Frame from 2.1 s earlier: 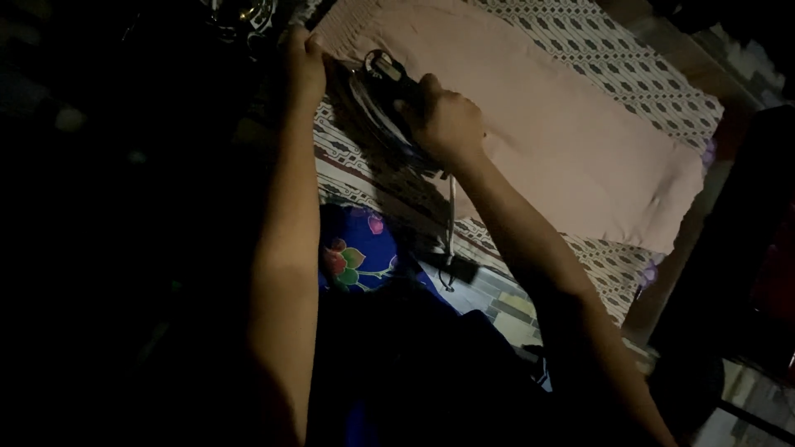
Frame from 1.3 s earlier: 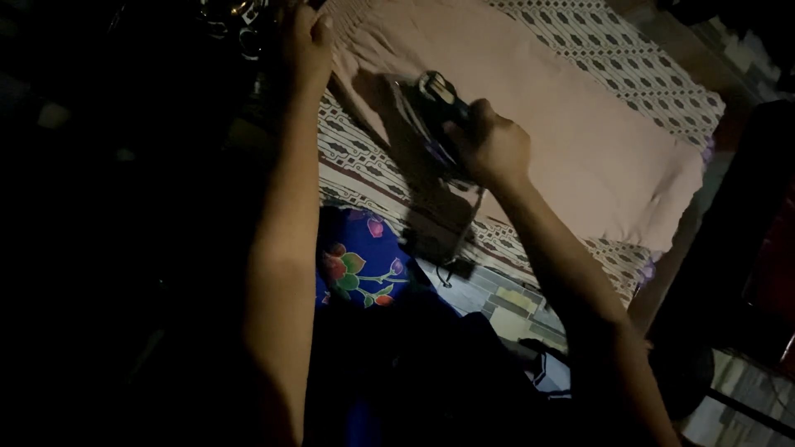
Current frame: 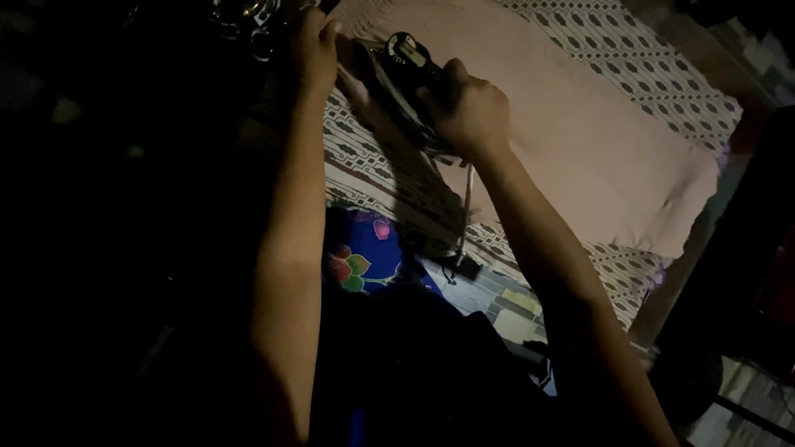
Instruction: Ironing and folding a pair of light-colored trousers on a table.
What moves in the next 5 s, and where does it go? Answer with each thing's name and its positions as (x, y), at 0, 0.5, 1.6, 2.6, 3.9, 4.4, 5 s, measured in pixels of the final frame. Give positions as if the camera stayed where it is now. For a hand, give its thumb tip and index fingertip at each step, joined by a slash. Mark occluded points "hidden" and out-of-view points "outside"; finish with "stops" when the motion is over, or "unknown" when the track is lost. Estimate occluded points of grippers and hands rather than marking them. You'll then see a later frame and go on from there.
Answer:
black clothes iron: (410, 94) (501, 148) (452, 106) (480, 78) (521, 53) (493, 42) (522, 62)
light pink trousers: (528, 127) (535, 125) (543, 136) (543, 153) (548, 160) (550, 159) (541, 159)
left hand: (335, 19)/(328, 26) (345, 11)/(339, 2) (357, 6)/outside outside outside outside outside
right hand: (421, 90)/(448, 80) (504, 145)/(530, 140) (460, 106)/(485, 96) (500, 61)/(519, 63) (540, 37)/(564, 30) (525, 25)/(542, 31) (556, 50)/(565, 42)

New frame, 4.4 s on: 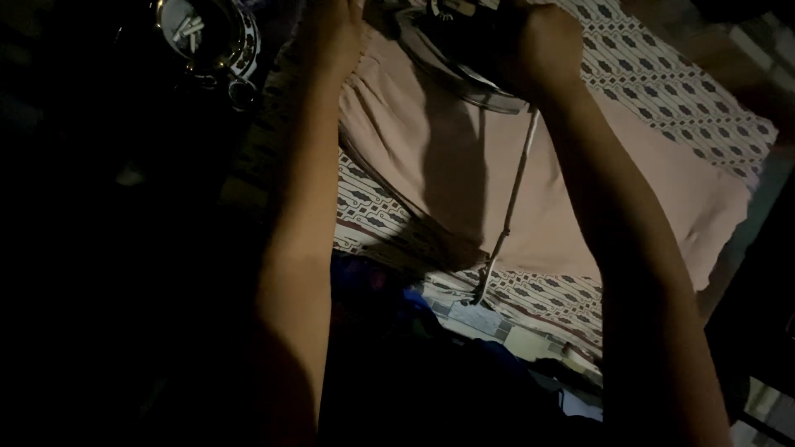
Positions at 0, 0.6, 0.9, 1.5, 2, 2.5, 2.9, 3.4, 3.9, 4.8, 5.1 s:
black clothes iron: (467, 47) (499, 65) (457, 57) (480, 85) (447, 101) (423, 85) (467, 150) (387, 93) (386, 104) (386, 109) (407, 139)
light pink trousers: (537, 159) (528, 160) (526, 157) (523, 147) (519, 146) (517, 143) (519, 128) (508, 124) stops
left hand: outside/(355, 10) outside/(345, 3) (344, 3)/(342, 17) outside/(331, 2) (337, 7)/outside (328, 23)/(311, 30) (328, 41)/(313, 46) (304, 37)/(298, 54) (308, 36)/(298, 55) (306, 37)/(302, 52) (306, 43)/(289, 61)
right hand: (497, 28)/(515, 32) (531, 50)/(540, 41) (479, 43)/(503, 38) (495, 67)/(519, 64) (467, 86)/(481, 75) (441, 63)/(461, 60) (477, 145)/(500, 139) (389, 91)/(416, 75) (392, 93)/(423, 91) (395, 102)/(421, 97) (416, 136)/(439, 120)

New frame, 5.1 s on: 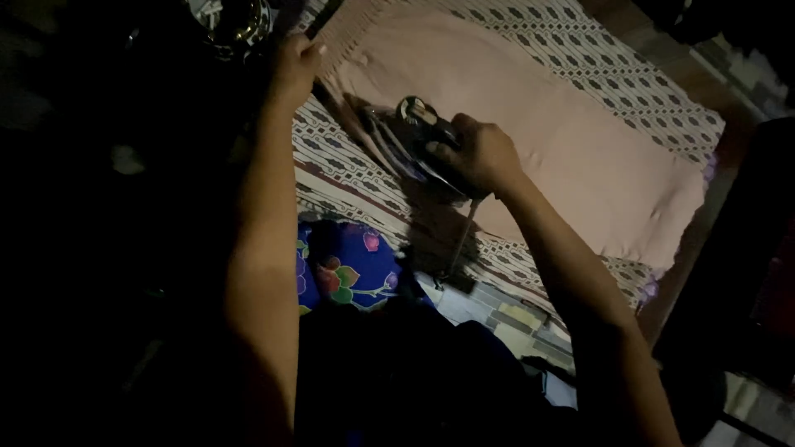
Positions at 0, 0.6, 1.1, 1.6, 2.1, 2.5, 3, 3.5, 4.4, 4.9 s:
black clothes iron: (420, 149) (412, 157) (452, 131) (551, 161) (558, 152) (577, 165) (629, 197) (502, 194) (563, 201) (560, 184)
light pink trousers: (512, 137) (511, 139) (515, 150) (515, 150) (515, 150) (515, 150) (515, 150) (515, 150) (536, 163) (514, 159)
left hand: (322, 45)/(303, 61) (331, 48)/(312, 67) (363, 49)/(348, 6) (445, 148)/(451, 125) (476, 208)/(483, 198) (482, 228)/(488, 217) (488, 245)/(490, 233) (458, 236)/(463, 221) (437, 166)/(441, 162) (452, 211)/(466, 197)
right hand: (429, 146)/(451, 132) (421, 155)/(445, 145) (464, 129)/(486, 124) (559, 153)/(576, 149) (575, 144)/(591, 141) (597, 164)/(617, 151) (648, 193)/(670, 183) (512, 195)/(525, 171) (574, 192)/(594, 184) (564, 178)/(598, 157)

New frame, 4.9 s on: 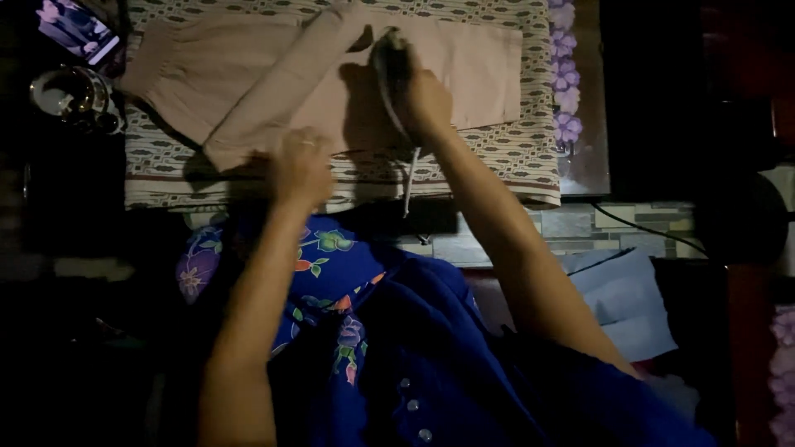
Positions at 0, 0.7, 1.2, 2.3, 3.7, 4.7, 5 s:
black clothes iron: (396, 84) (476, 73) (506, 65) (512, 90) (425, 87) (463, 94) (452, 70)
left hand: (318, 164)/(323, 145) (388, 168)/(386, 155) (385, 170)/(385, 156) (383, 173)/(382, 154) (382, 178)/(372, 155) (411, 168)/(409, 149) (393, 154)/(393, 134)
right hand: (395, 77)/(409, 41) (482, 60)/(500, 25) (510, 49)/(532, 16) (524, 69)/(545, 48) (424, 88)/(440, 52) (470, 85)/(482, 57) (461, 56)/(476, 34)

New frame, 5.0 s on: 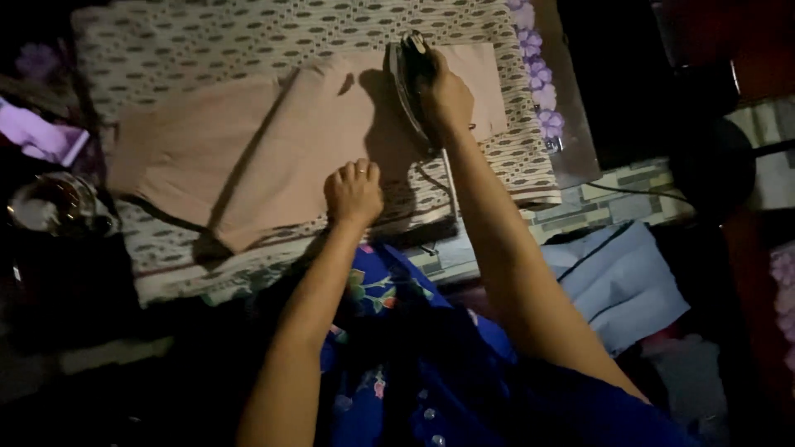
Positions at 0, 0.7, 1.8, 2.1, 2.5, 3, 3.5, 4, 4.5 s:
black clothes iron: (415, 92) (393, 86) (453, 71) (480, 94) (466, 56) (401, 107) (407, 107) (405, 96) (404, 90)
left hand: (375, 184)/(371, 165) (366, 167)/(357, 156) (388, 170)/(381, 144) (392, 170)/(388, 144) (390, 170)/(386, 139) (369, 161)/(359, 136) stops
right hand: (420, 77)/(431, 52) (395, 78)/(409, 46) (462, 60)/(484, 27) (485, 91)/(506, 56) (480, 49)/(495, 16) (408, 102)/(417, 72) (410, 102)/(424, 88) (407, 90)/(423, 81) (405, 78)/(421, 72)

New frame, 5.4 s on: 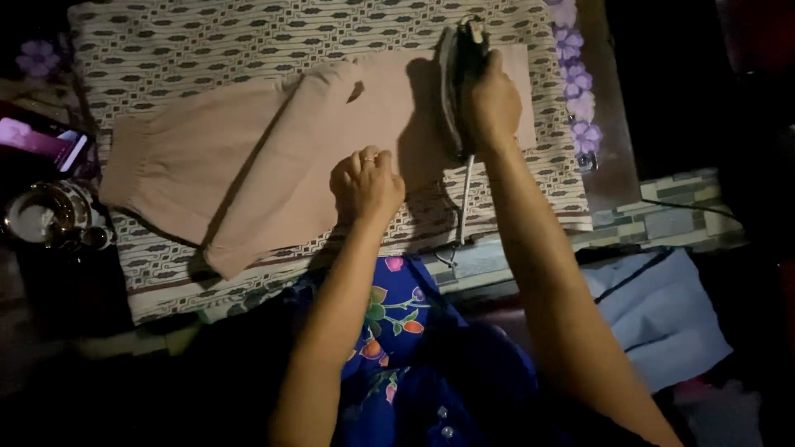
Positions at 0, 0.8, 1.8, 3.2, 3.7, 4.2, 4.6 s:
black clothes iron: (465, 87) (613, 83) (626, 144) stops
light pink trousers: (313, 156) (313, 156) (313, 156) (287, 148) (281, 169) (276, 181) (346, 218)
left hand: (392, 177)/(386, 154) (387, 182)/(388, 163) (379, 186)/(378, 164) (412, 204)/(408, 208) (360, 203)/(354, 198) (402, 214)/(398, 209) (262, 241)/(267, 230)
right hand: (474, 72)/(489, 62) (582, 116)/(607, 87) (531, 162)/(543, 155) (300, 108)/(291, 67) (392, 76)/(393, 67) (398, 75)/(394, 65) (489, 86)/(487, 72)

